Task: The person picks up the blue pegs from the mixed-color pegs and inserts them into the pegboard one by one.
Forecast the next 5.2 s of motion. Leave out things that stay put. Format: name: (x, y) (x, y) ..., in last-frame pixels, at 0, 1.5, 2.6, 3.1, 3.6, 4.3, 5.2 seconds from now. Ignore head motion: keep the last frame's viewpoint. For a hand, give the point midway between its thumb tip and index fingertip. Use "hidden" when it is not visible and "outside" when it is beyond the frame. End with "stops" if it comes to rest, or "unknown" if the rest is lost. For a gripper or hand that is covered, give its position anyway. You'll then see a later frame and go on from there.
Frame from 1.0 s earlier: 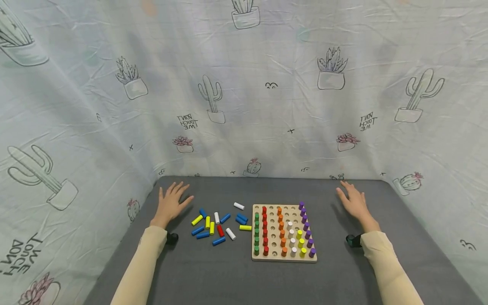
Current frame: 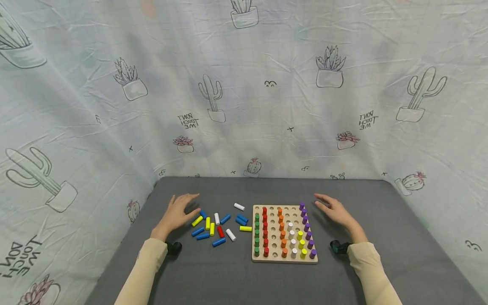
blue peg: (203, 213) (204, 214) (206, 212) (208, 207) (215, 206) (222, 203) (241, 203)
left hand: (196, 204) (204, 218) (205, 216) (206, 211) (213, 210) (220, 207) (239, 206)
right hand: (315, 200) (305, 212) stops

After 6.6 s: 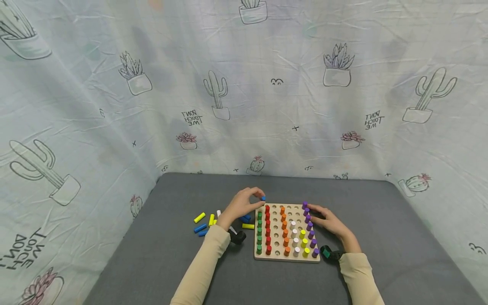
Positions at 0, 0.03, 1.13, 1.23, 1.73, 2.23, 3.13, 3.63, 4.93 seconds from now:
blue peg: (263, 198) (263, 198) (270, 197) (271, 197) (273, 198) (275, 199) (275, 201) stops
left hand: (262, 202) (263, 202) (269, 201) (270, 200) (273, 201) stops

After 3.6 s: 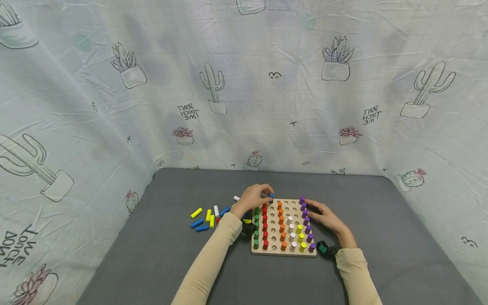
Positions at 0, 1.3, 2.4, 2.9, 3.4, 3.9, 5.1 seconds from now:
left hand: (271, 198) (271, 199) (263, 198) (255, 201) (250, 205) (246, 210) (246, 213)

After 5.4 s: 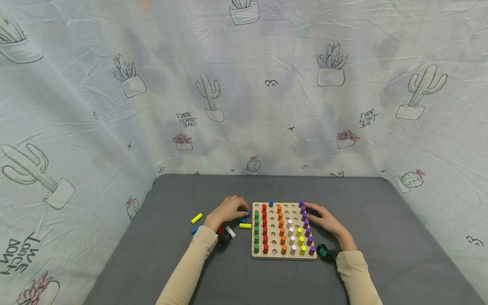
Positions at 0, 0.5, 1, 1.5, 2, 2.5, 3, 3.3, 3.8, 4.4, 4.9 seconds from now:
blue peg: (246, 213) (249, 209) (252, 206) (254, 205) (257, 203) (261, 202) (266, 201) (268, 200) (271, 201) stops
left hand: (246, 214) (248, 212) (251, 210) (252, 207) (256, 206) (259, 205) (264, 203) (266, 203) (269, 204) (272, 206) (273, 208)

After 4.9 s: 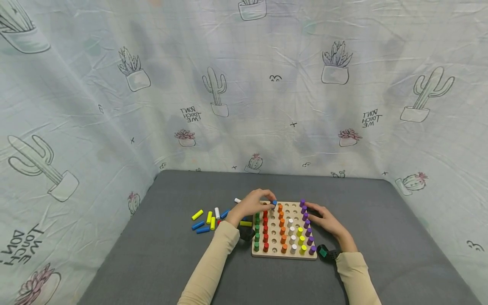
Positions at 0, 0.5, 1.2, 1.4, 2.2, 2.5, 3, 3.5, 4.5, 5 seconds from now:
left hand: (273, 206) (272, 206) (272, 207) (272, 206) (270, 205) (267, 204) (261, 205) (254, 206) (246, 213) (244, 216)

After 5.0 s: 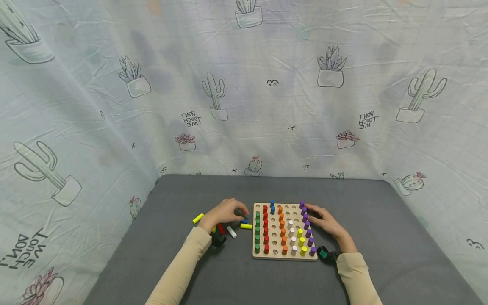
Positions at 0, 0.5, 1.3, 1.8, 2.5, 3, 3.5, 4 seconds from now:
blue peg: (244, 220) (245, 221) (247, 217) (248, 216) (252, 212) (254, 209) (256, 207) (257, 205)
left hand: (243, 219) (244, 221) (246, 219) (248, 217) (251, 215) (254, 211) (256, 211) (258, 209)

